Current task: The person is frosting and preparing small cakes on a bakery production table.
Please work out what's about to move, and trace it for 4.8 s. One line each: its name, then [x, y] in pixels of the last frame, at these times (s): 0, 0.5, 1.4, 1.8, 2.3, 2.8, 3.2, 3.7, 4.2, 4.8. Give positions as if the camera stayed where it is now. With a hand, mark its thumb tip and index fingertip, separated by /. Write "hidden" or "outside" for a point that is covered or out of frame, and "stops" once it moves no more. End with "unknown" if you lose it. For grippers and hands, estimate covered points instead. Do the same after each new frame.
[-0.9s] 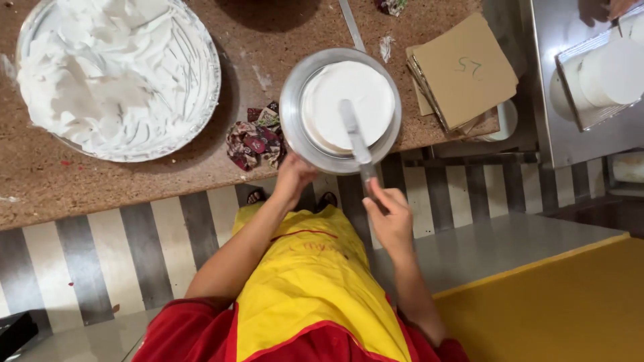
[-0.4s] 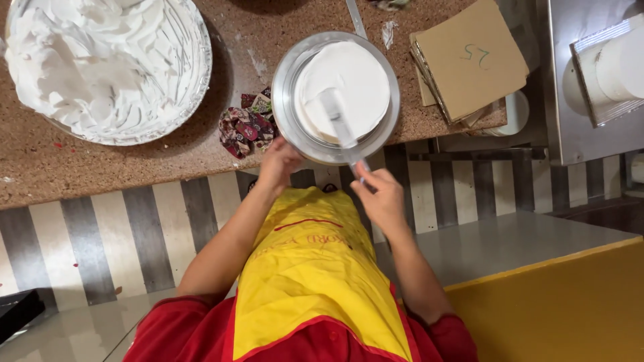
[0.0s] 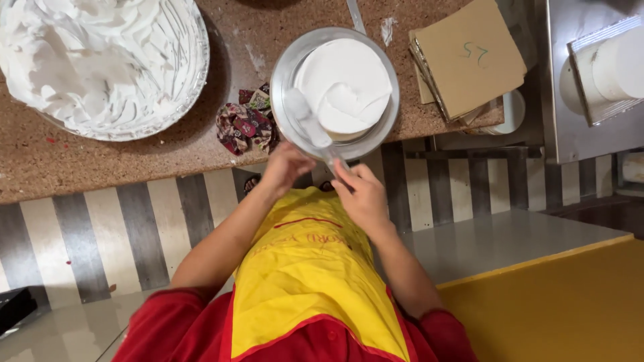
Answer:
metal icing spatula: [320, 137] [347, 124] [341, 123] [360, 131] [354, 124] [357, 121] [357, 119] [348, 118] [303, 169] [205, 107]
round metal cake turntable: [335, 95] [332, 93] [337, 91] [330, 84] [337, 82] [340, 84] [340, 84] [341, 84] [334, 91] [348, 85]
round white frosted cake: [344, 86] [339, 85] [343, 84] [336, 77] [342, 76] [345, 80] [345, 78] [345, 80] [341, 84] [361, 79]
left hand: [300, 153]/[301, 139] [299, 150]/[299, 137] [297, 128]/[301, 130] [277, 166]/[282, 162] [314, 189]/[315, 194] [305, 184]/[315, 183] [300, 165]/[308, 171] [318, 177]/[320, 182] [268, 101]/[288, 93] [188, 122]/[171, 104]
right hand: [339, 180]/[343, 158] [348, 171]/[350, 150] [348, 171]/[352, 148] [369, 178]/[372, 162] [359, 170]/[362, 153] [360, 168]/[363, 152] [361, 165]/[364, 149] [358, 166]/[359, 149] [341, 215]/[332, 196] [236, 145]/[227, 125]

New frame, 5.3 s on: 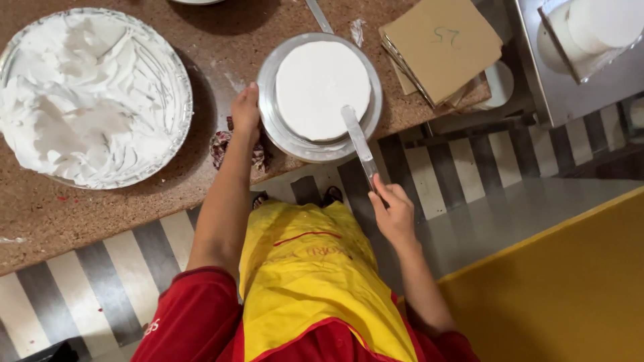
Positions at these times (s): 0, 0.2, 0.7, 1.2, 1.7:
metal icing spatula: [362, 150] [350, 140] [353, 133] [357, 128] [354, 125]
round metal cake turntable: [320, 98] [320, 89] [329, 91] stops
round white frosted cake: [323, 90] [324, 84] [334, 84] stops
left hand: [252, 90]/[263, 92] [295, 185]/[294, 183] [301, 172]/[301, 175] [267, 143]/[271, 150] [293, 168]/[297, 165]
right hand: [367, 194]/[371, 173] [361, 187]/[365, 168] [364, 179]/[367, 160] [365, 173]/[368, 155] [363, 170]/[366, 152]

